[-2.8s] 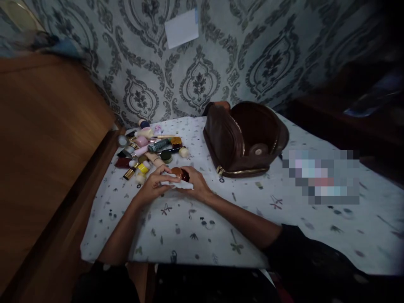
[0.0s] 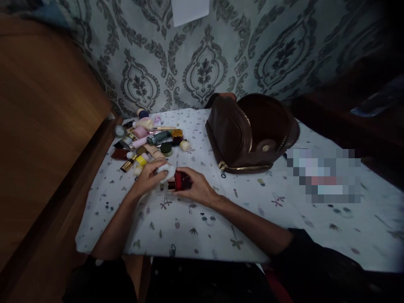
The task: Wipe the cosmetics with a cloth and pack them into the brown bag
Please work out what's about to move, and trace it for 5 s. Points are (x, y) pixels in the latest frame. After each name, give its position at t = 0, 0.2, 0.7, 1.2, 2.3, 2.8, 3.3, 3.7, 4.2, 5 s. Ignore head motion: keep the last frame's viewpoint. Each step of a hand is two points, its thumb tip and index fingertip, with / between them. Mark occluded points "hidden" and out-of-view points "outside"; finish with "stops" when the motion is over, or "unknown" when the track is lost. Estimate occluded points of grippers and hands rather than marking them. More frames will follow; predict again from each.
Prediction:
red jar with rose-gold lid: (181, 181) (179, 180) (186, 165) (188, 164) (186, 173) (176, 178) (185, 172) (185, 167) (183, 169) (187, 167)
white wiping cloth: (167, 172) (164, 171) (167, 168) (169, 169) (178, 171) (162, 167) (172, 169) (171, 170) (169, 166) (180, 177)
left hand: (169, 172)/(171, 171) (167, 169)/(168, 170) (172, 167)/(174, 165) (174, 167)/(174, 164) (176, 174)/(180, 166) (169, 163)/(169, 167) (174, 169)/(174, 163) (171, 171)/(175, 169) (172, 166)/(172, 162) (173, 178)/(186, 174)
right hand: (173, 194)/(173, 170) (173, 193)/(173, 169) (181, 174)/(183, 154) (181, 172)/(185, 155) (181, 179)/(179, 159) (174, 188)/(171, 167) (175, 182)/(180, 161) (180, 177)/(184, 163) (185, 169)/(180, 165) (191, 159)/(183, 162)

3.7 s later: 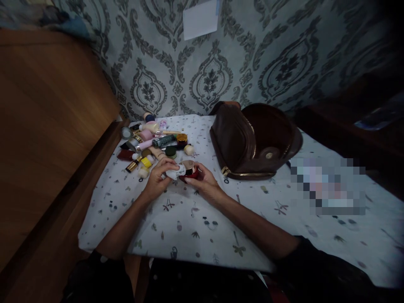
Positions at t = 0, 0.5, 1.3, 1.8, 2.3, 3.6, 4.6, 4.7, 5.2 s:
white wiping cloth: (176, 172) (174, 169) (185, 179) (181, 173) (181, 172) (182, 174) (181, 174) (180, 174) (185, 181)
left hand: (176, 173)/(180, 171) (177, 168)/(177, 164) (177, 180)/(191, 176) (178, 175)/(185, 168) (180, 174)/(184, 167) (181, 177)/(187, 170) (180, 176)/(185, 170) (180, 176)/(185, 169) (180, 181)/(192, 176)
right hand: (184, 179)/(188, 166) (190, 171)/(184, 168) (196, 163)/(188, 165) (198, 161)/(186, 164) (194, 164)/(187, 168) (196, 162)/(193, 167) (197, 161)/(192, 166) (196, 162)/(192, 166) (199, 160)/(190, 163)

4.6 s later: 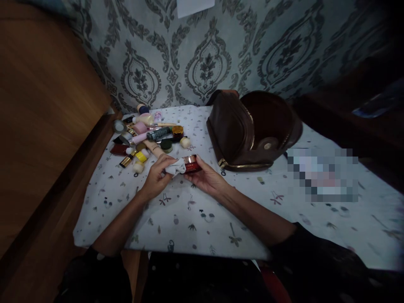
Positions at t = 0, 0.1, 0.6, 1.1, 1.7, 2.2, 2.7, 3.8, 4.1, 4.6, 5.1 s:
white wiping cloth: (176, 167) (176, 168) (181, 175) (175, 168) (181, 175) (174, 168) (179, 173) (179, 173) (180, 175) (175, 167) (182, 174)
left hand: (175, 170)/(181, 163) (175, 170)/(181, 162) (176, 175)/(187, 170) (175, 171)/(181, 164) (177, 175)/(188, 171) (174, 169)/(180, 164) (176, 175)/(187, 169) (178, 175)/(186, 166) (176, 177)/(188, 172) (172, 171)/(180, 163) (179, 176)/(189, 170)
right hand: (193, 154)/(188, 159) (192, 155)/(188, 159) (196, 153)/(185, 156) (194, 154)/(189, 157) (193, 153)/(186, 159) (192, 155)/(186, 160) (189, 157)/(182, 163) (189, 158)/(185, 161) (193, 153)/(184, 158) (189, 160)/(183, 158) (187, 164)/(188, 165)

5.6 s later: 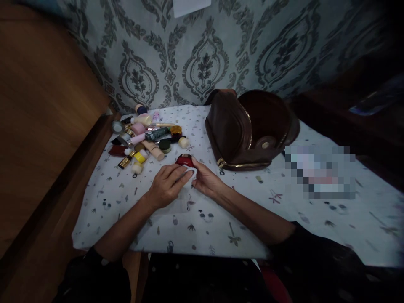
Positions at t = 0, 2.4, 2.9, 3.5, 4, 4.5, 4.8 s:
white wiping cloth: (190, 173) hidden (175, 174) (174, 171) (176, 172) (174, 169) (154, 156)

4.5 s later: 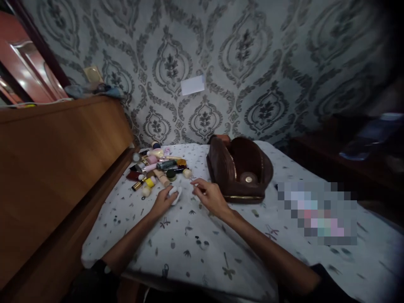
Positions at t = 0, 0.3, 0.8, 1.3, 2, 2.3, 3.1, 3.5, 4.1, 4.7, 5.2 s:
white wiping cloth: (176, 194) (161, 181) (130, 162) (129, 159) hidden hidden hidden hidden (166, 204) (181, 196) (173, 201)
frosted jar with gold lid: (136, 157) (136, 157) (136, 157) (136, 157) hidden hidden hidden (170, 174) (182, 202) stops
left hand: (178, 192)/(178, 193) (161, 182)/(162, 179) (133, 159)/(132, 158) (133, 156)/(130, 156) (138, 154)/(135, 154) (138, 154)/(135, 153) unknown
right hand: (195, 187)/(190, 185) (186, 194)/(184, 194) (186, 195)/(185, 196) (185, 193)/(184, 195) (186, 192)/(185, 198) (184, 193)/(184, 198) (185, 193)/(184, 198) (182, 194)/(181, 186) (178, 214)/(179, 190) stops

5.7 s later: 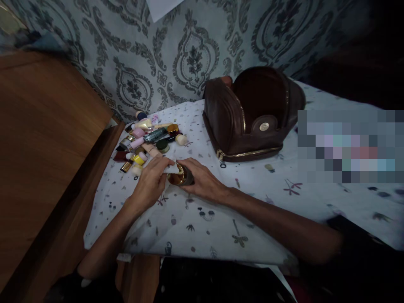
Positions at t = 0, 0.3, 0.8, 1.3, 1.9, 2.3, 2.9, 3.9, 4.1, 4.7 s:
white wiping cloth: (172, 168) (175, 166) (165, 161) (171, 166) (173, 167) (174, 172) (162, 166) (166, 172) (162, 173) (171, 178)
frosted jar with gold lid: (182, 175) (182, 175) (178, 175) (180, 177) (181, 177) (184, 171) (176, 172) (174, 181) (174, 179) (178, 171)
left hand: (160, 174)/(175, 166) (163, 172)/(181, 162) (164, 164)/(168, 158) (170, 171)/(173, 168) (173, 174)/(179, 178) (175, 191)/(182, 186) (160, 175)/(165, 176) (167, 173)/(174, 167) (164, 173)/(169, 169) (172, 184)/(174, 180)
right hand: (179, 185)/(173, 163) (178, 186)/(178, 151) (179, 187)/(176, 166) (178, 185)/(174, 170) (176, 186)/(173, 169) (178, 182)/(177, 165) (178, 184)/(179, 166) (177, 194)/(176, 173) (176, 193)/(174, 171) (177, 187)/(176, 163)

